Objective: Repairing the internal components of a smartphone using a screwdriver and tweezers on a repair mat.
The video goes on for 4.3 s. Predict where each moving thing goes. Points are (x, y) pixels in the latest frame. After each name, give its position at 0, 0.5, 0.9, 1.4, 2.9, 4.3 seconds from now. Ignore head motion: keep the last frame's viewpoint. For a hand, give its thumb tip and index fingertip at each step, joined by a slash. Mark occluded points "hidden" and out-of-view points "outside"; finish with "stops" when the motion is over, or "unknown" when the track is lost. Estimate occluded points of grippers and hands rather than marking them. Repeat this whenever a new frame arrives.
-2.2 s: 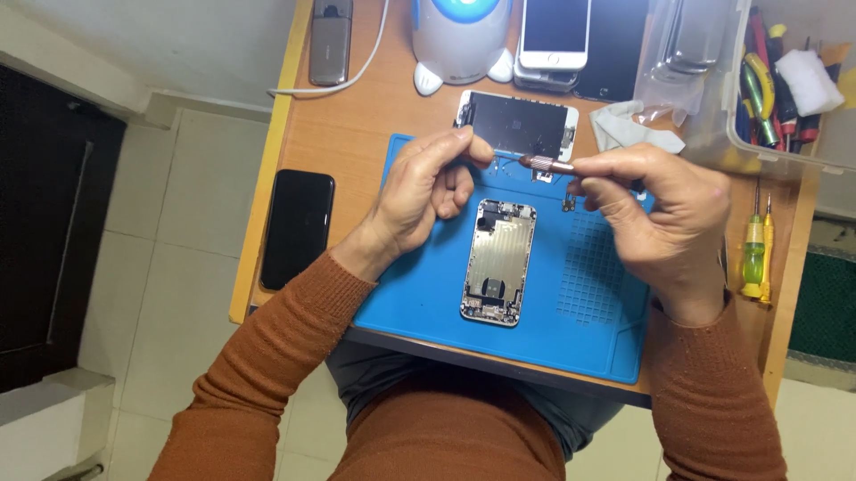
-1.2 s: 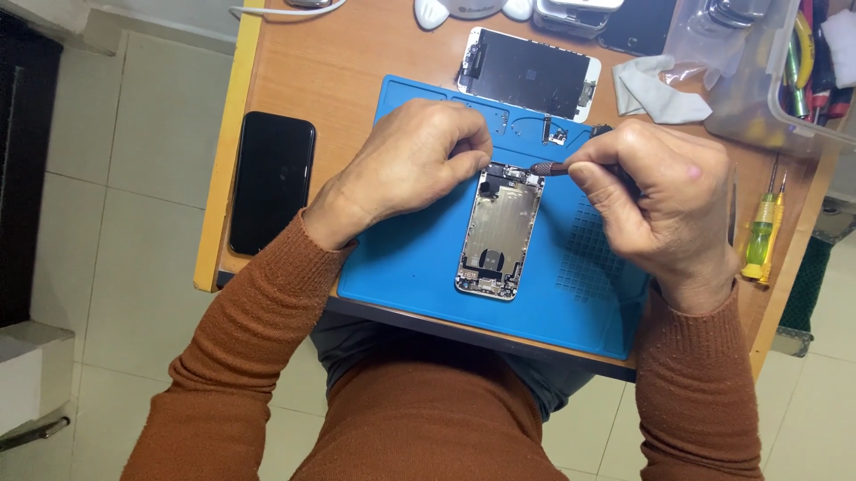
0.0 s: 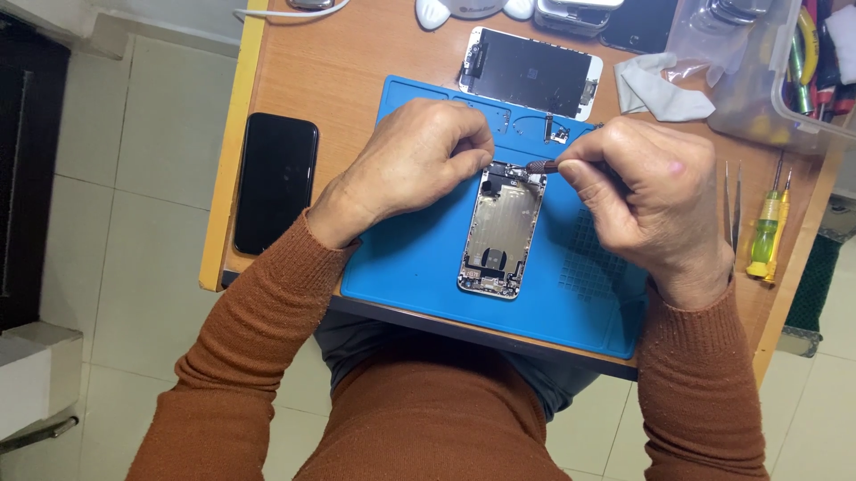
copper-brown precision screwdriver: (559, 166) (539, 164) (525, 161) (534, 156) stops
right hand: (562, 155)/(567, 166) (550, 157)/(562, 167) (534, 155)/(549, 164) (549, 159)/(555, 154) (542, 152)/(581, 148) (538, 143)/(587, 147)

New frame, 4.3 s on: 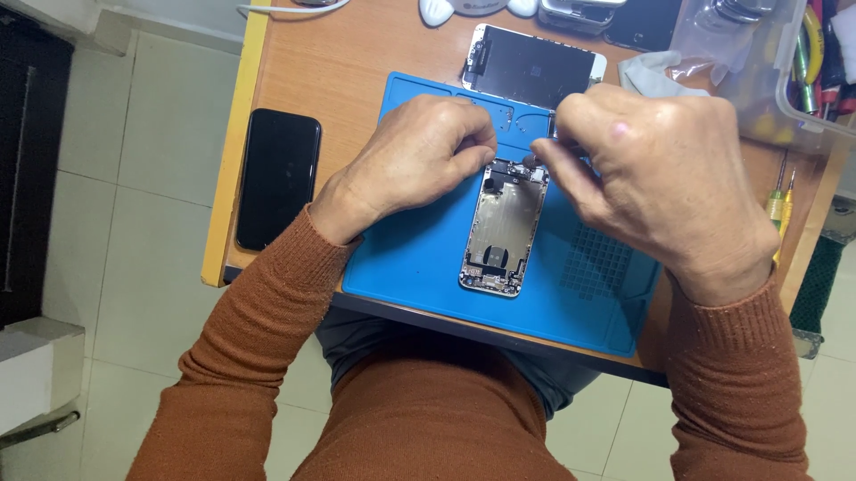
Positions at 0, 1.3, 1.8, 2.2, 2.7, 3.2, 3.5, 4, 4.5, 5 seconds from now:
copper-brown precision screwdriver: (536, 158) (535, 158) (538, 157) (536, 157) (542, 154) (534, 156) (540, 156) (540, 154) (542, 150) (560, 150)
right hand: (541, 139)/(590, 143) (544, 146)/(580, 142) (555, 145)/(576, 137) (540, 137)/(589, 142) (552, 134)/(600, 138) (539, 148)/(593, 146) (570, 149)/(576, 154) (567, 149)/(555, 125) (529, 139)/(553, 118) (533, 148)/(556, 87)

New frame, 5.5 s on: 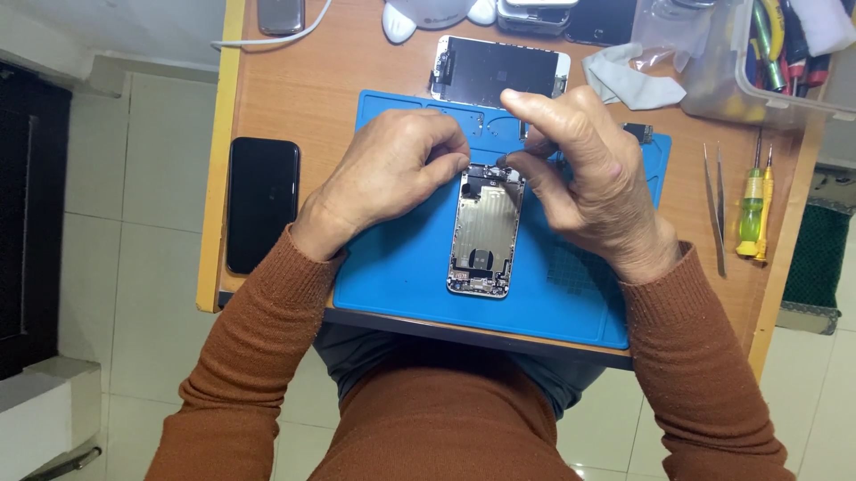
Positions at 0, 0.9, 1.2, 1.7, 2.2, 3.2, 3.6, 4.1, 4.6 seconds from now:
copper-brown precision screwdriver: (528, 151) (528, 147) (526, 146) (528, 143) (527, 143) (529, 144) (528, 148) (531, 144) (562, 112)
left hand: (465, 159)/(457, 164) (463, 158)/(457, 165) (465, 158)/(458, 164) (464, 158)/(457, 164) (463, 156)/(457, 164) (463, 157)/(457, 165) (462, 156)/(457, 164) (464, 157)/(459, 165) (472, 152)/(469, 152)
right hand: (514, 149)/(513, 99) (522, 144)/(519, 97) (527, 142)/(518, 99) (524, 139)/(520, 98) (517, 138)/(519, 100) (525, 138)/(520, 103) (519, 137)/(515, 109) (524, 135)/(522, 104) (567, 100)/(576, 69)

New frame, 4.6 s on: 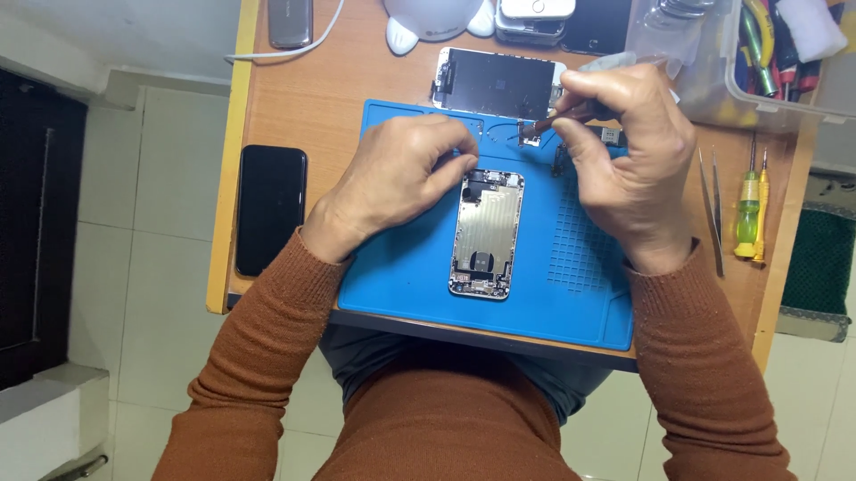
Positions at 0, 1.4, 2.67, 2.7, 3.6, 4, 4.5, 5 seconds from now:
copper-brown precision screwdriver: (556, 118) (555, 118) (554, 117) (553, 118) (566, 106) stops
left hand: (471, 158)/(469, 158) (489, 162)/(497, 141) (474, 156)/(471, 157) (474, 156)/(470, 157) (474, 131)/(472, 140) (478, 133)/(497, 142) stops
right hand: (560, 106)/(568, 76) (560, 106)/(567, 76) (558, 106)/(565, 79) (557, 106)/(564, 80) (577, 91)/(604, 58) (593, 82)/(619, 52) (591, 78)/(621, 53) (583, 84)/(615, 60)

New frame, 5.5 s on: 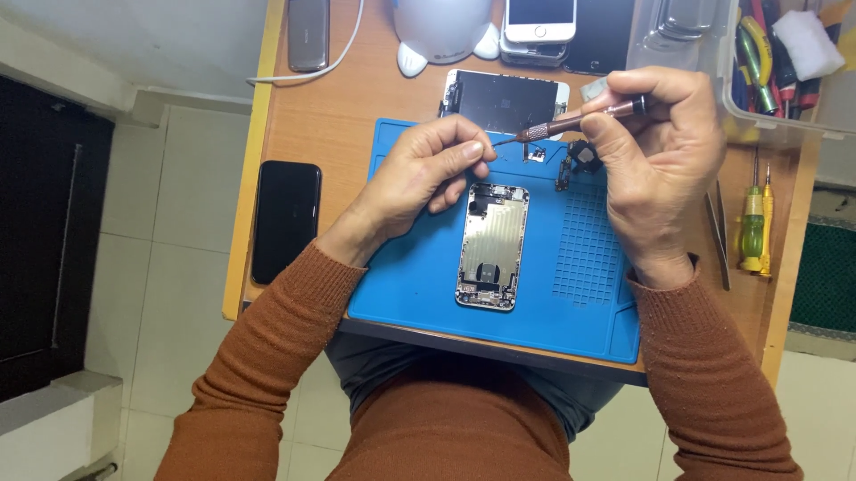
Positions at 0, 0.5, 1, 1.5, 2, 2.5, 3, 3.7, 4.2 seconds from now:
copper-brown precision screwdriver: (570, 124) (561, 131) (563, 130) (563, 130) (547, 145) (531, 158) stops
left hand: (483, 146)/(488, 156) (483, 148)/(490, 158) (484, 149)/(488, 159) (481, 144)/(493, 160) (470, 161)/(468, 169) (469, 167)/(467, 176) stops
right hand: (585, 104)/(621, 82) (574, 113)/(611, 92) (574, 113)/(610, 93) (575, 113)/(610, 91) (558, 129)/(577, 91) (527, 147)/(532, 118) (522, 151)/(524, 123) (522, 152)/(522, 126) (517, 156)/(516, 131)

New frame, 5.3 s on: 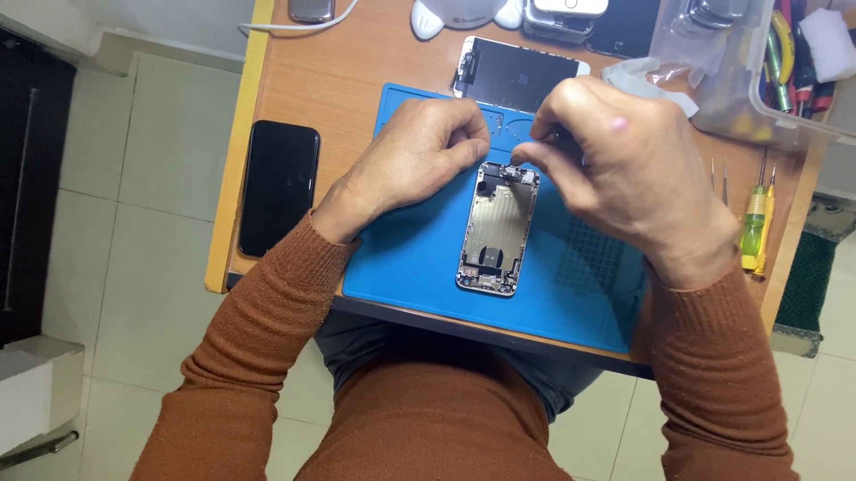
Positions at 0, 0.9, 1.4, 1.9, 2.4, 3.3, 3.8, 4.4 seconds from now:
right hand: (518, 146)/(554, 136) (529, 149)/(571, 136) (521, 142)/(575, 150) (534, 131)/(577, 145) (533, 141)/(571, 141) (535, 146)/(567, 136) (531, 139)/(569, 141) (524, 140)/(577, 151)

